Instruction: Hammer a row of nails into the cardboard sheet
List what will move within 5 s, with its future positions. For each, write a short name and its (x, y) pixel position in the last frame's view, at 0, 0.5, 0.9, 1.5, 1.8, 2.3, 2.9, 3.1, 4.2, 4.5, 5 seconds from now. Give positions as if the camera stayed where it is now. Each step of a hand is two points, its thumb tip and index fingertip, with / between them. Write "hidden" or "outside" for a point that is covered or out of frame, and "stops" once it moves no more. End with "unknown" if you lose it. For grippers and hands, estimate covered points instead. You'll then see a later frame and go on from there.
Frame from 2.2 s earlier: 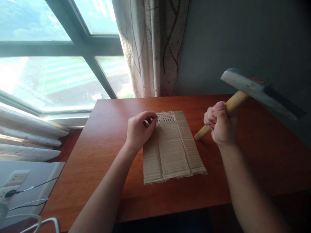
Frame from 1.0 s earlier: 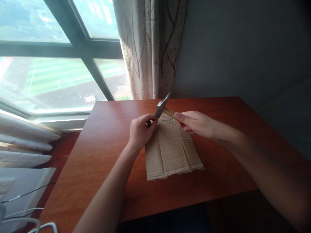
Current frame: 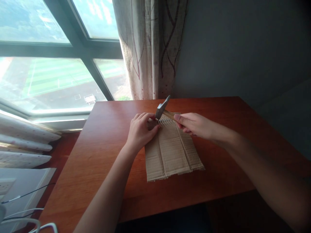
wooden-handled hammer: (175, 118) (175, 120) (178, 121) (188, 121) (207, 124) (201, 131) (194, 131) stops
brown cardboard sheet: (172, 144) (172, 144) (172, 144) (172, 144) (172, 144) (172, 144) (172, 144) (172, 144) (173, 144) (194, 134) (212, 122)
left hand: (158, 126)/(156, 120) (157, 126)/(156, 120) (157, 126)/(156, 120) (157, 126)/(156, 120) (157, 126)/(156, 120) (157, 126)/(156, 120) (157, 126)/(156, 120) (157, 126)/(156, 120) (158, 135)/(157, 132) (178, 128)/(176, 126) (200, 118)/(198, 116)
right hand: (173, 114)/(182, 128) (172, 117)/(181, 130) (175, 116)/(181, 129) (182, 114)/(185, 124) (199, 117)/(199, 118) (193, 122)/(194, 123) (187, 121)/(189, 123) (186, 121)/(189, 123) (184, 133)/(181, 131) (205, 127)/(200, 125) (222, 118)/(214, 119)

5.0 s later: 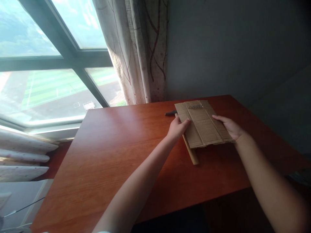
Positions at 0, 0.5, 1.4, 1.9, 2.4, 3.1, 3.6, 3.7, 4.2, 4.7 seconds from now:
left hand: (190, 120)/(189, 118) (191, 115)/(185, 114) (149, 136)/(150, 137) (153, 141)/(155, 143) stops
right hand: (212, 118)/(206, 120) (214, 112)/(211, 113) (146, 134)/(144, 134) (148, 136)/(144, 134) (146, 139)/(139, 138) (146, 141)/(141, 135) stops

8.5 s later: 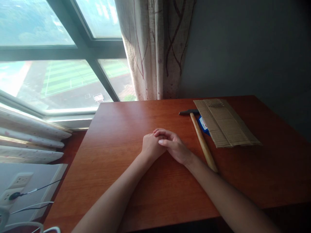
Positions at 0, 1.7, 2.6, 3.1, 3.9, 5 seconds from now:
right hand: (160, 143)/(156, 137) (159, 139)/(155, 137) (157, 138)/(156, 135) (163, 132)/(159, 131) (167, 132)/(167, 139) (166, 133)/(164, 136)

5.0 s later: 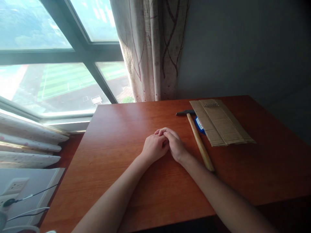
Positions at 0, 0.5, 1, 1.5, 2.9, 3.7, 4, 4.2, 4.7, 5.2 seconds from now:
wooden-handled hammer: (197, 136) (197, 136) (197, 136) (197, 136) (197, 136) (192, 135) (167, 140) (150, 152) (110, 165) (102, 166)
left hand: (166, 143)/(165, 144) (166, 142)/(165, 143) (165, 143)/(165, 142) (165, 143)/(165, 142) (170, 142)/(172, 142) (170, 141)/(172, 137) (162, 131)/(154, 120) (149, 135)/(142, 122) (109, 146)/(109, 140) (100, 148)/(98, 143)
right hand: (164, 134)/(161, 137) (162, 133)/(159, 135) (162, 132)/(158, 135) (162, 132)/(158, 135) (202, 151)/(205, 145) (193, 147)/(195, 140) (172, 160)/(169, 150) (160, 174)/(154, 163) (168, 163)/(163, 157) (173, 164)/(167, 160)

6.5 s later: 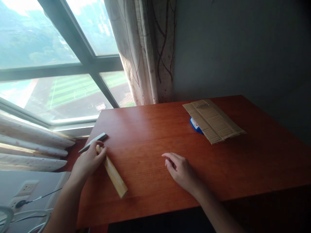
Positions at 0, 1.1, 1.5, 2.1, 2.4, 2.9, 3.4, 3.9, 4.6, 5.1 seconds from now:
wooden-handled hammer: (108, 164) (103, 171) stops
brown cardboard sheet: (211, 120) (211, 120) (201, 122) (151, 125) (148, 125) stops
small blue box with white label: (196, 125) (196, 125) (188, 127) hidden hidden hidden hidden hidden hidden hidden
small metal nail: hidden hidden hidden hidden hidden hidden (132, 112) (113, 135) (116, 148) hidden
left hand: (106, 148)/(103, 147) (116, 145)/(112, 138) (137, 143)/(136, 137) (134, 118)/(134, 115) (135, 117)/(135, 115) (134, 118)/(133, 118) (131, 112)/(132, 113) (113, 136)/(112, 136) (114, 145)/(113, 145) (134, 116)/(135, 115)
right hand: (168, 161)/(162, 158) (219, 112)/(218, 105) (197, 115)/(200, 106) (145, 121)/(146, 113) (142, 119)/(138, 118) (142, 121)/(135, 122) (142, 122)/(135, 123) (143, 122)/(135, 123) (143, 122)/(135, 122) (142, 125)/(134, 121)

